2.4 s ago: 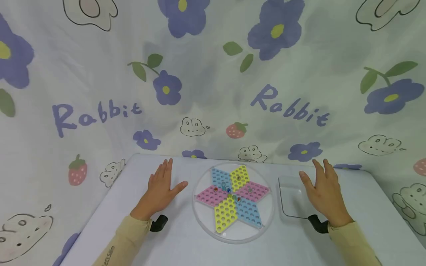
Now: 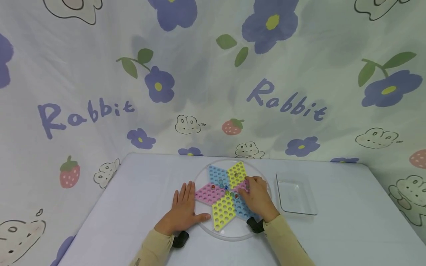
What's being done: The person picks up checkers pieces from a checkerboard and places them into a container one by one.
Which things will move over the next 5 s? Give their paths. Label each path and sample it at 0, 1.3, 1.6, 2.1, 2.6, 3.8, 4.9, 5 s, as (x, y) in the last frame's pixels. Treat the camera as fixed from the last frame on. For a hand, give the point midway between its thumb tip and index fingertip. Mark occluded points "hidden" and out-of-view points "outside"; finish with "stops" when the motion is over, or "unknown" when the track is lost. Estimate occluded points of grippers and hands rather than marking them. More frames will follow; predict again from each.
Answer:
green glass marble: hidden (247, 187) (248, 185) (250, 183) (258, 179) (276, 176) (282, 180) (281, 182)
right hand: (236, 184) (239, 188) (239, 186) (241, 184) (249, 180) (269, 176) (275, 181) (275, 182)

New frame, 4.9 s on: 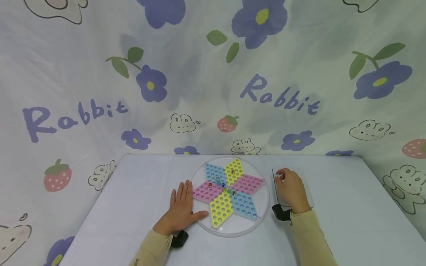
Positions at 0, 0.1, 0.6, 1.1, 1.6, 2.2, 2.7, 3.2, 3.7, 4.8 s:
green glass marble: (278, 176) (278, 177) (278, 181) hidden hidden hidden (277, 185) stops
right hand: (271, 176) (271, 177) (271, 181) (273, 176) (262, 174) (245, 180) (234, 188) (228, 193) (226, 195) (229, 191)

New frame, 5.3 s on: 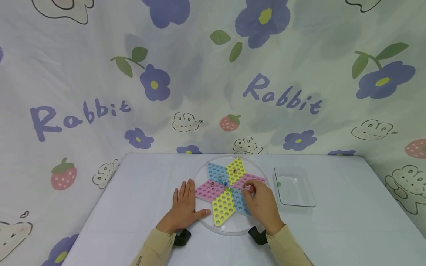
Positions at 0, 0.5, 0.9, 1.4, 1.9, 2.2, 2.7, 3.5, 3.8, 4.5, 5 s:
red glass marble: (244, 187) (252, 185) (259, 183) (268, 180) (276, 179) (280, 179) (284, 183) hidden hidden hidden (290, 203)
right hand: (238, 189) (245, 186) (252, 184) (261, 182) (270, 180) (275, 180) (277, 184) (276, 185) (274, 183) (256, 186) (244, 184)

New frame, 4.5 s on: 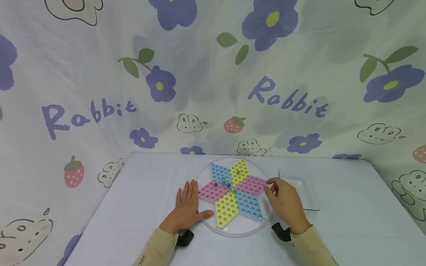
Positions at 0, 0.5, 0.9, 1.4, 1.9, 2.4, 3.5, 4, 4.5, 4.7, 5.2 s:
light blue glass marble: (235, 192) (235, 192) (235, 192) (235, 192) (234, 191) (234, 191) (234, 190) (236, 188) (238, 187) (240, 186) (248, 184)
right hand: (260, 188) (248, 186) (240, 184) (233, 184) (228, 187) (226, 191) (227, 193) (227, 191) (231, 189) (232, 188) (239, 186)

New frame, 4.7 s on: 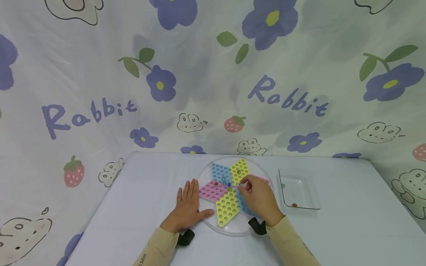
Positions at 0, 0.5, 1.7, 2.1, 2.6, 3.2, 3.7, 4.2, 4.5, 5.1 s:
light blue glass marble: (240, 185) (248, 184) (273, 182) (282, 183) (286, 186) (286, 190) hidden hidden hidden hidden
right hand: (233, 187) (240, 186) (266, 185) (275, 185) (280, 188) (280, 192) (279, 190) (273, 184) (265, 183) (249, 182)

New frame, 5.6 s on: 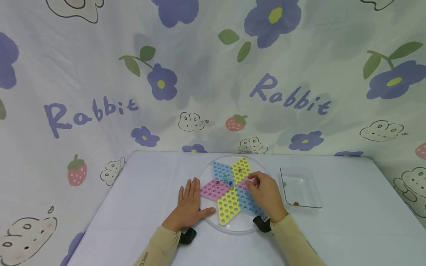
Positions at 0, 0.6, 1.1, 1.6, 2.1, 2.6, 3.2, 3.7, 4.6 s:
yellow glass marble: (232, 188) (232, 188) (232, 188) (233, 186) (232, 187) (232, 187) (233, 186) (234, 184) (242, 181)
right hand: (241, 181) (232, 183) (227, 185) (224, 186) (224, 190) (224, 190) (225, 187) (226, 187) (236, 182)

